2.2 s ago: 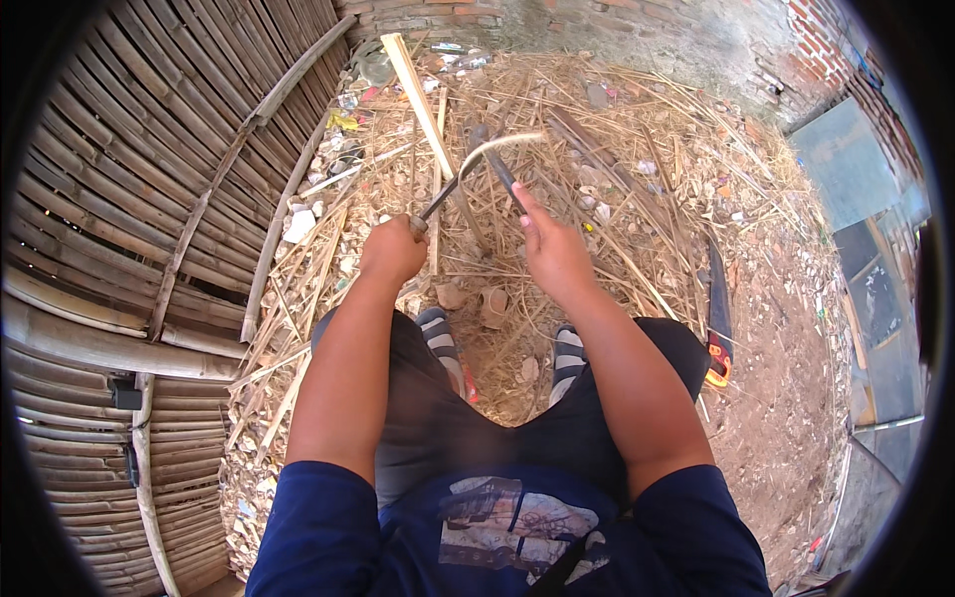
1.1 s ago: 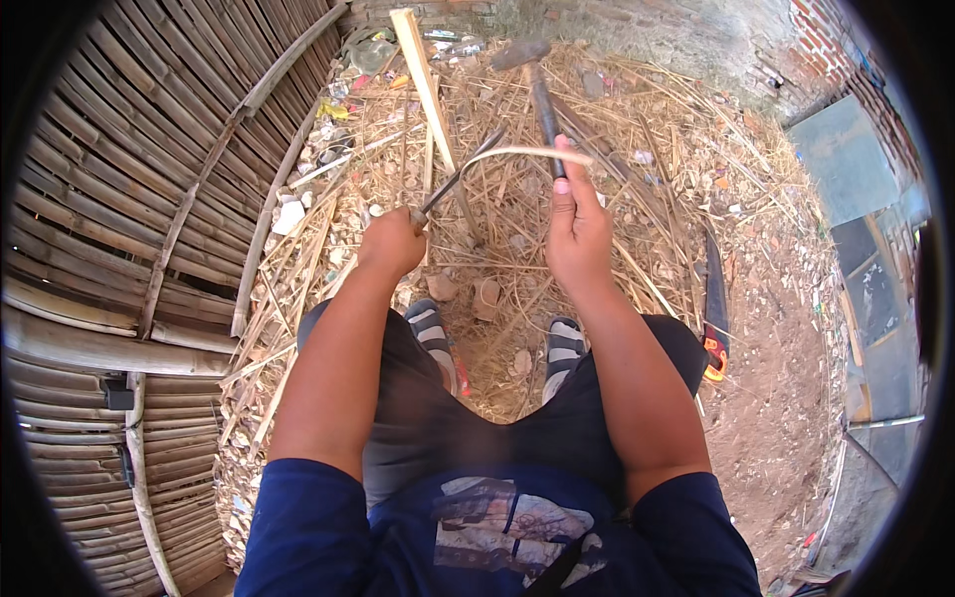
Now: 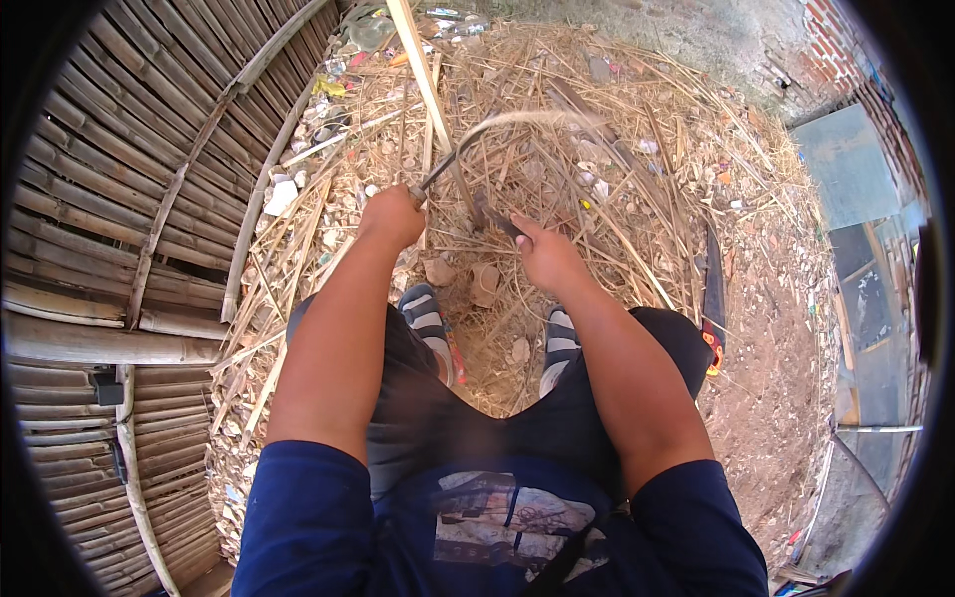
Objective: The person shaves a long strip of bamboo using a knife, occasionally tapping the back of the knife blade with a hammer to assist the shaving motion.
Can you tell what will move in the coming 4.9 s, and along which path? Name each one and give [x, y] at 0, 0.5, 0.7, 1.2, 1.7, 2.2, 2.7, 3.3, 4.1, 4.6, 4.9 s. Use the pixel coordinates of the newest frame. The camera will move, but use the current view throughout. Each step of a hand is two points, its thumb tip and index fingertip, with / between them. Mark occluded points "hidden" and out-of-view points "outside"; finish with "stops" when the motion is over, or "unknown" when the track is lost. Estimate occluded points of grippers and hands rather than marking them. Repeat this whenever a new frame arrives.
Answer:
knife with wooden handle: [440, 169] [451, 166] [446, 165] [455, 168] [459, 165] [453, 168] [460, 182] [459, 170] [461, 169] [460, 173] [455, 183]
hammer with dark handle: [500, 221] [517, 136] [490, 153] [500, 157] [554, 98] [505, 144] [490, 182] [512, 161] [504, 197] [530, 121] [492, 167]
long bamboo strip: [428, 93] [448, 104] [434, 99] [456, 101] [455, 100] [442, 96] [452, 105] [452, 99] [446, 102] [455, 108] [439, 107]
left hand: [424, 212]/[403, 204] [431, 212]/[411, 205] [429, 215]/[408, 208] [434, 215]/[417, 208] [437, 216]/[417, 210] [432, 219]/[413, 213] [440, 229]/[419, 221] [435, 214]/[423, 208] [444, 219]/[424, 212] [443, 219]/[426, 215] [441, 225]/[422, 221]
right hand: [522, 232]/[518, 211] [535, 192]/[533, 158] [513, 207]/[508, 177] [525, 202]/[520, 169] [551, 175]/[559, 133] [525, 188]/[526, 152] [513, 219]/[508, 190] [529, 202]/[526, 174] [524, 226]/[521, 202] [540, 178]/[543, 147] [513, 209]/[510, 180]

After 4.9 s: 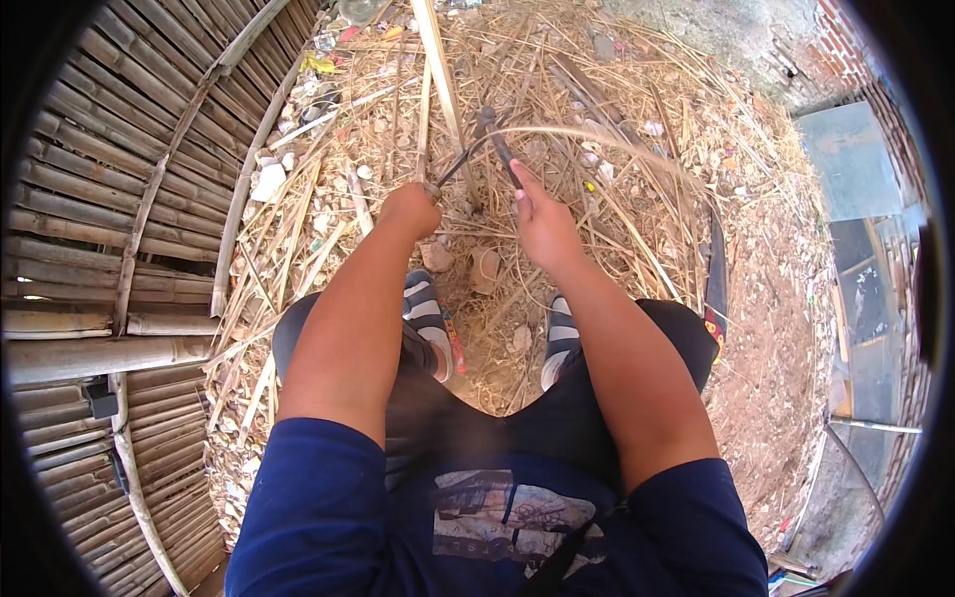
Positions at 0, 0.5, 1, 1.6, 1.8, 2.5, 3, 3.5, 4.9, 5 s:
knife with wooden handle: [458, 163] [468, 158] [471, 155] [466, 152] [455, 159] [456, 157] [472, 160] [468, 172] [466, 178] [472, 180]
hammer with dark handle: [500, 148] [529, 124] [530, 108] [520, 123] [493, 143] [501, 212] [547, 104] [514, 125] [512, 135] [538, 114]
long bamboo strip: [442, 82] [459, 85] [453, 72] [459, 83] [429, 87] [421, 89] [463, 93] [461, 89] [439, 97] [457, 101]
left hand: [443, 208]/[422, 204] [444, 213]/[429, 205] [442, 204]/[425, 201] [448, 201]/[429, 192] [444, 206]/[420, 200] [439, 206]/[423, 203] [445, 209]/[433, 203] [445, 215]/[436, 210] stops
right hand: [522, 195]/[519, 163] [535, 181]/[537, 148] [543, 156]/[542, 130] [530, 177]/[532, 146] [510, 194]/[508, 166] [518, 230]/[513, 210] [541, 169]/[548, 138] [528, 178]/[528, 150] [521, 186]/[521, 158] [535, 175]/[542, 143]

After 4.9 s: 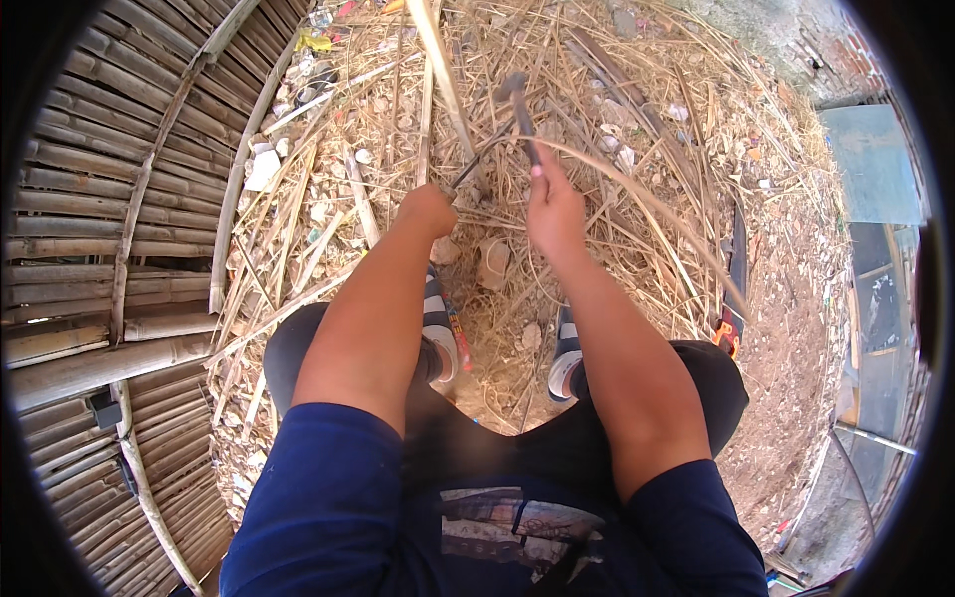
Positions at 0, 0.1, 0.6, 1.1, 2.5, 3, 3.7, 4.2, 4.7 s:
knife with wooden handle: [473, 163] [479, 165] [473, 167] [470, 175] [479, 176] [482, 186] [499, 189] [486, 201] [467, 179]
hammer with dark handle: [524, 119] [554, 97] [531, 119] [513, 162] [550, 161] [611, 224] stops
long bamboo strip: [442, 75] [462, 78] [442, 80] [430, 88] [436, 81] [420, 81] [418, 73] [395, 148] [352, 132]
left hand: [447, 211]/[437, 203] [452, 213]/[442, 204] [452, 216]/[437, 209] [463, 224]/[439, 216] [482, 210]/[458, 236] [490, 202]/[488, 225] outside/[358, 5] [143, 87]/[282, 13] [128, 59]/[225, 36]
right hand: [534, 178]/[534, 146] [550, 167]/[559, 130] [538, 174]/[542, 144] [531, 201]/[539, 173] [556, 191]/[569, 174] [484, 235]/[490, 239] [499, 231]/[520, 224] [499, 245]/[515, 231] [493, 228]/[504, 210]

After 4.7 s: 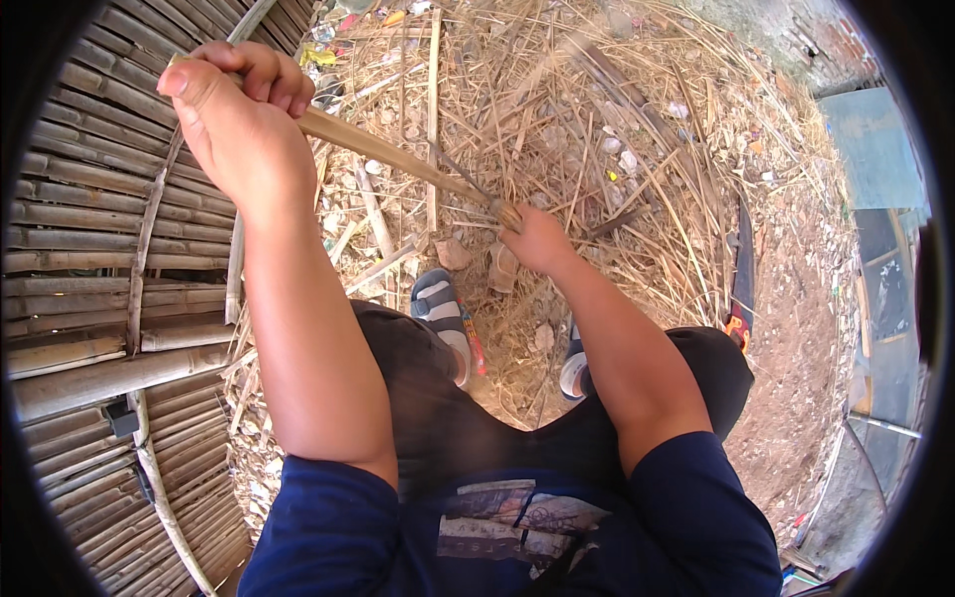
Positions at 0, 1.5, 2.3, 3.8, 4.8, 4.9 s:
knife with wooden handle: [475, 185] [497, 204] [502, 209] [451, 157] [456, 196] [429, 188]
long bamboo strip: [366, 145] [340, 159] [334, 165] [313, 171] [300, 177] [291, 177]
left hand: [150, 78]/[239, 57] [152, 97]/[202, 89] [150, 111]/[193, 98] [100, 150]/[170, 96] [101, 151]/[165, 135] [105, 144]/[167, 132]
right hand: [502, 232]/[512, 214] [517, 224]/[530, 246] [524, 231]/[537, 256] [487, 209]/[507, 235] [479, 241]/[495, 249] [461, 239]/[477, 245]

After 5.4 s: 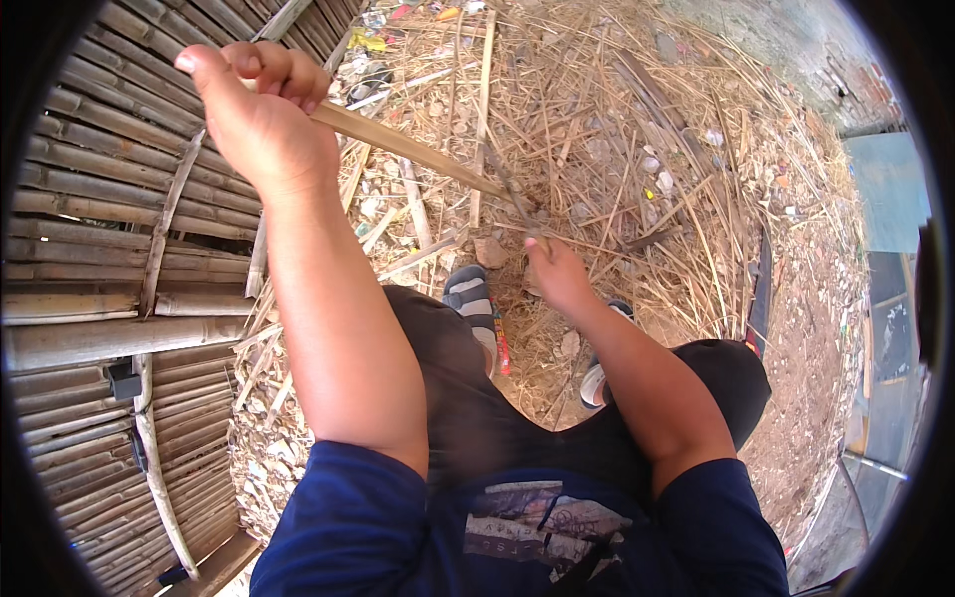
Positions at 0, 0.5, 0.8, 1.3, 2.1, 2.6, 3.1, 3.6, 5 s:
knife with wooden handle: [513, 197] [511, 198] [467, 187] [452, 177] [530, 236] [501, 216] [452, 185] [486, 191] [499, 208]
long bamboo strip: [388, 139] [391, 144] [401, 149] [402, 149] [397, 154] [397, 153] [394, 154] [398, 148] [394, 165]
left hand: [177, 59]/[254, 69] [171, 73]/[239, 76] [169, 72]/[239, 75] [172, 73]/[236, 75] [166, 77]/[229, 82] [172, 76]/[226, 88] [174, 73]/[223, 96] [198, 42]/[232, 87] [119, 60]/[136, 118]
right hand: [528, 243]/[538, 251] [527, 245]/[535, 256] [508, 259]/[521, 255] [493, 248]/[505, 246] [534, 263]/[546, 267] [521, 266]/[532, 262] [486, 254]/[493, 250] [503, 241]/[507, 248] [509, 244]/[519, 255]

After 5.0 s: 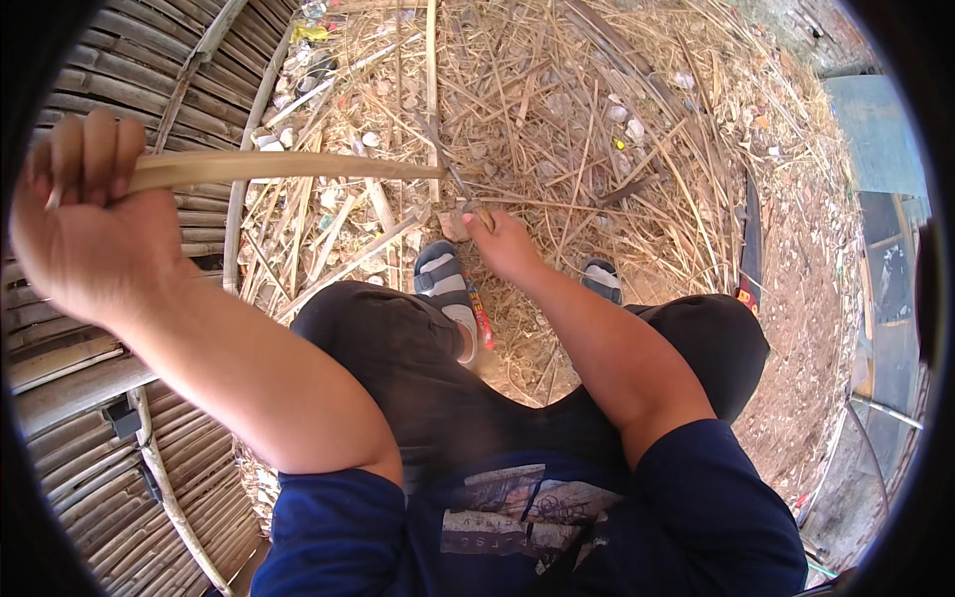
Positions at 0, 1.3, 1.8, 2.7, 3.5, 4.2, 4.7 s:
knife with wooden handle: [455, 179] [460, 187] [501, 199] [393, 148] [411, 156] [482, 183] [494, 189]
right hand: [470, 216]/[485, 225] [469, 217]/[484, 232] [499, 236]/[511, 245] [434, 208]/[442, 215] [449, 213]/[461, 216] [494, 207]/[491, 234] [515, 205]/[498, 232]

